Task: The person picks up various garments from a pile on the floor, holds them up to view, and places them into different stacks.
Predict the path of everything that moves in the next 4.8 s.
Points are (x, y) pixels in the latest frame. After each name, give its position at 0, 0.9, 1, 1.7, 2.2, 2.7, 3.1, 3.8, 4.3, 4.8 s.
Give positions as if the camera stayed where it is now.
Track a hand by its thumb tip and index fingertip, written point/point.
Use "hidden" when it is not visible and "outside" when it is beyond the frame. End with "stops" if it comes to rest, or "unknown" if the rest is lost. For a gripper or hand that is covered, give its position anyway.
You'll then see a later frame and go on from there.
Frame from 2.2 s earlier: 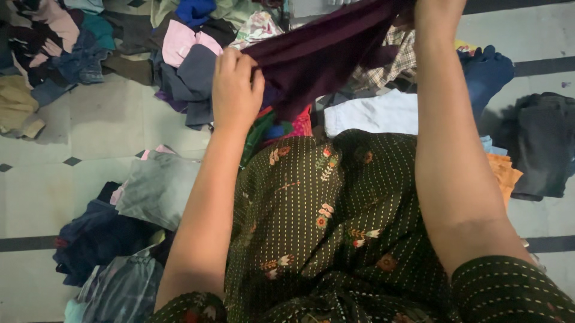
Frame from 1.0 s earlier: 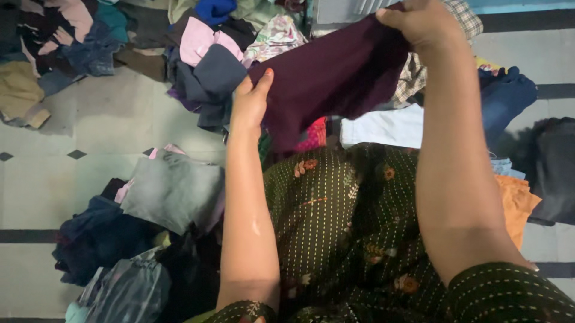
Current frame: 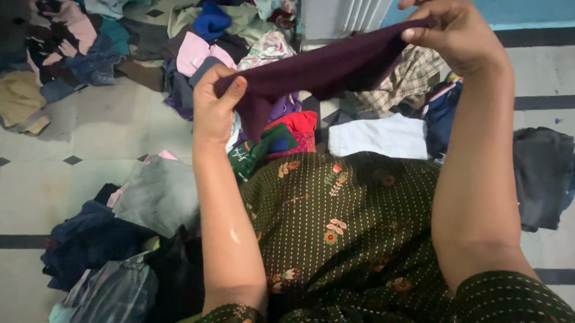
maroon garment: (323, 70) (377, 49) (400, 80) (534, 108) (505, 116) (484, 108) stops
dark blue-gray pants: (182, 90) (182, 90) (182, 90) (182, 90) (182, 90) (182, 90) (182, 90) (198, 130) (160, 127) (229, 78)
left hand: (245, 78)/(239, 79) (366, 44)/(361, 26) (394, 59)/(394, 42) (419, 76)/(423, 70) (413, 68)/(412, 64) (321, 72)/(320, 67) (213, 95)/(208, 94) (222, 129)/(215, 126) (240, 119)/(197, 95) (265, 70)/(247, 41)
right hand: (405, 37)/(408, 29) (402, 34)/(391, 10) (432, 71)/(420, 25) (572, 110)/outside (487, 153)/(486, 151) (333, 122)/(322, 108) (258, 128)/(256, 123) (248, 133)/(244, 131) (262, 60)/(244, 52) (293, 25)/outside

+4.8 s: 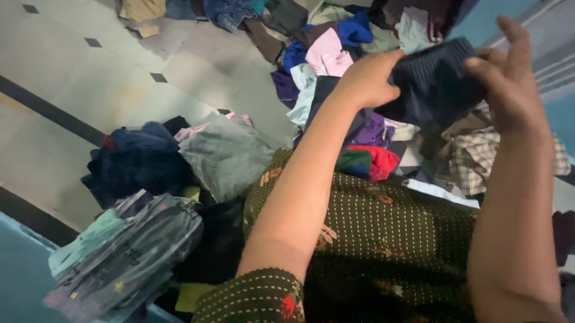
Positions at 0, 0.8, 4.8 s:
dark blue-gray pants: (427, 88) (466, 144) (474, 168)
green shirt with blue sleeves: (355, 162) (355, 162) (448, 128)
left hand: (395, 90)/(398, 55) (367, 126)/(364, 103) (444, 105)/(460, 73)
right hand: (468, 73)/(492, 26) (554, 112)/(559, 102) (476, 71)/(478, 62)

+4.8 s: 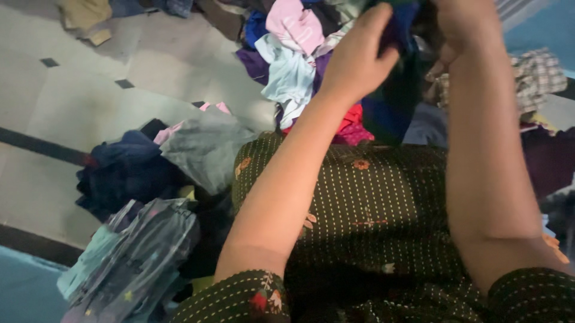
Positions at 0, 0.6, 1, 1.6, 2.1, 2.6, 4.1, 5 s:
green shirt with blue sleeves: (397, 76) (382, 35) (384, 32) (372, 47) (378, 25) (405, 13) (393, 47) (416, 61)
left hand: (394, 50)/(394, 12) (334, 6)/(327, 8) outside (283, 16)/(291, 8) (338, 0)/(339, 6) (369, 19)/(365, 20) (355, 26)/(347, 8) (340, 3)/(387, 18)
right hand: (409, 2)/outside (453, 22)/outside outside outside outside outside (427, 9)/outside outside

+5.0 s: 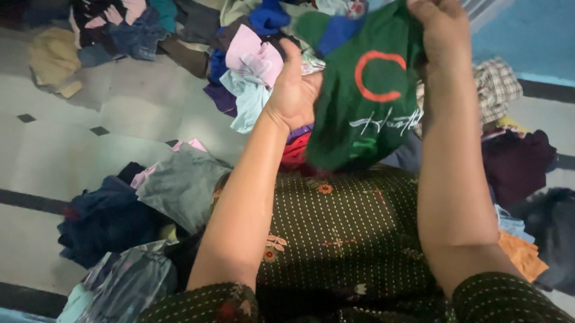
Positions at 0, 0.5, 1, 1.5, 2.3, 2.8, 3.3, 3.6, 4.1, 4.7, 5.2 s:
green shirt with blue sleeves: (368, 90) (354, 76) (401, 56) (532, 50) (565, 90) (366, 79) stops
light pink baby shirt: (253, 56) (253, 56) (253, 56) (253, 56) (253, 56) (253, 56) (253, 56) (253, 56) (253, 56) (252, 68) (266, 70)
left hand: (292, 43)/(338, 53) (341, 56)/(345, 43) (374, 52)/(354, 25) (417, 87)/(408, 56) (410, 115)/(408, 96) (370, 147)/(363, 130) (273, 72)/(268, 66) (227, 94)/(224, 87) (222, 103)/(220, 95) (243, 103)/(242, 97) (244, 104)/(243, 97)
right hand: outside (410, 20)/(403, 3) unknown

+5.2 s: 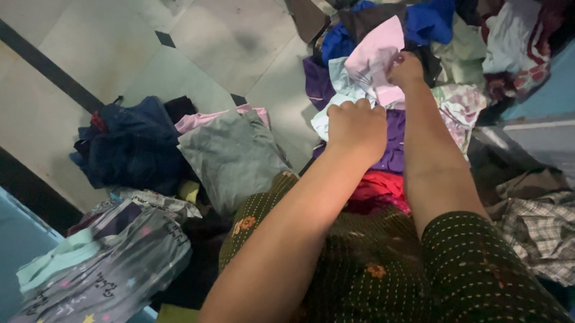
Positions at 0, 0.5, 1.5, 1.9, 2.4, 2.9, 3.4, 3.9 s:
light pink baby shirt: (376, 61) (360, 55) (353, 50) (444, 19) (502, 189) outside outside outside
left hand: (372, 128)/(373, 114) (373, 124)/(372, 110) (395, 107)/(392, 98) (432, 75)/(435, 45) (481, 102)/(498, 69) (488, 39)/(524, 16) (539, 63)/(536, 44) outside/(516, 2)
right hand: (387, 61)/(396, 53) (372, 62)/(378, 62) (392, 46)/(399, 36) (438, 74)/(435, 57) (545, 103)/(529, 84) (570, 138)/outside (553, 113)/(568, 95) (569, 135)/(564, 111)

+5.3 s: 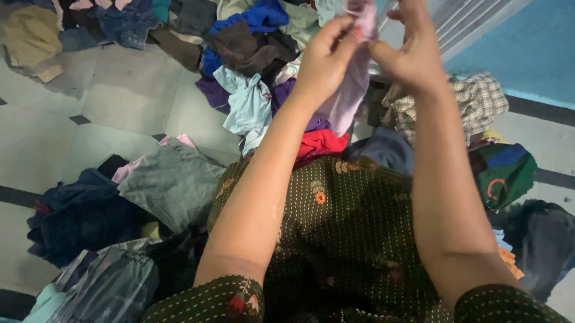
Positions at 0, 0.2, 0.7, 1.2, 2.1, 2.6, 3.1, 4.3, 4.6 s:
light pink baby shirt: (352, 81) (355, 99) (383, 86) (405, 90) (402, 88) (374, 78) (378, 67) (420, 185) (412, 151)
left hand: (355, 37)/(360, 25) (367, 56)/(372, 44) (349, 88)/(341, 73) (393, 114)/(383, 102) (356, 106)/(360, 92) (296, 69)/(294, 64) (270, 62)/(271, 49) (382, 240)/(394, 177) (379, 169)/(382, 174)
right hand: (376, 45)/outside (371, 59)/(362, 34) (376, 52)/(372, 36) (416, 55)/(408, 41) (422, 53)/(424, 38) (424, 60)/(424, 39) unknown

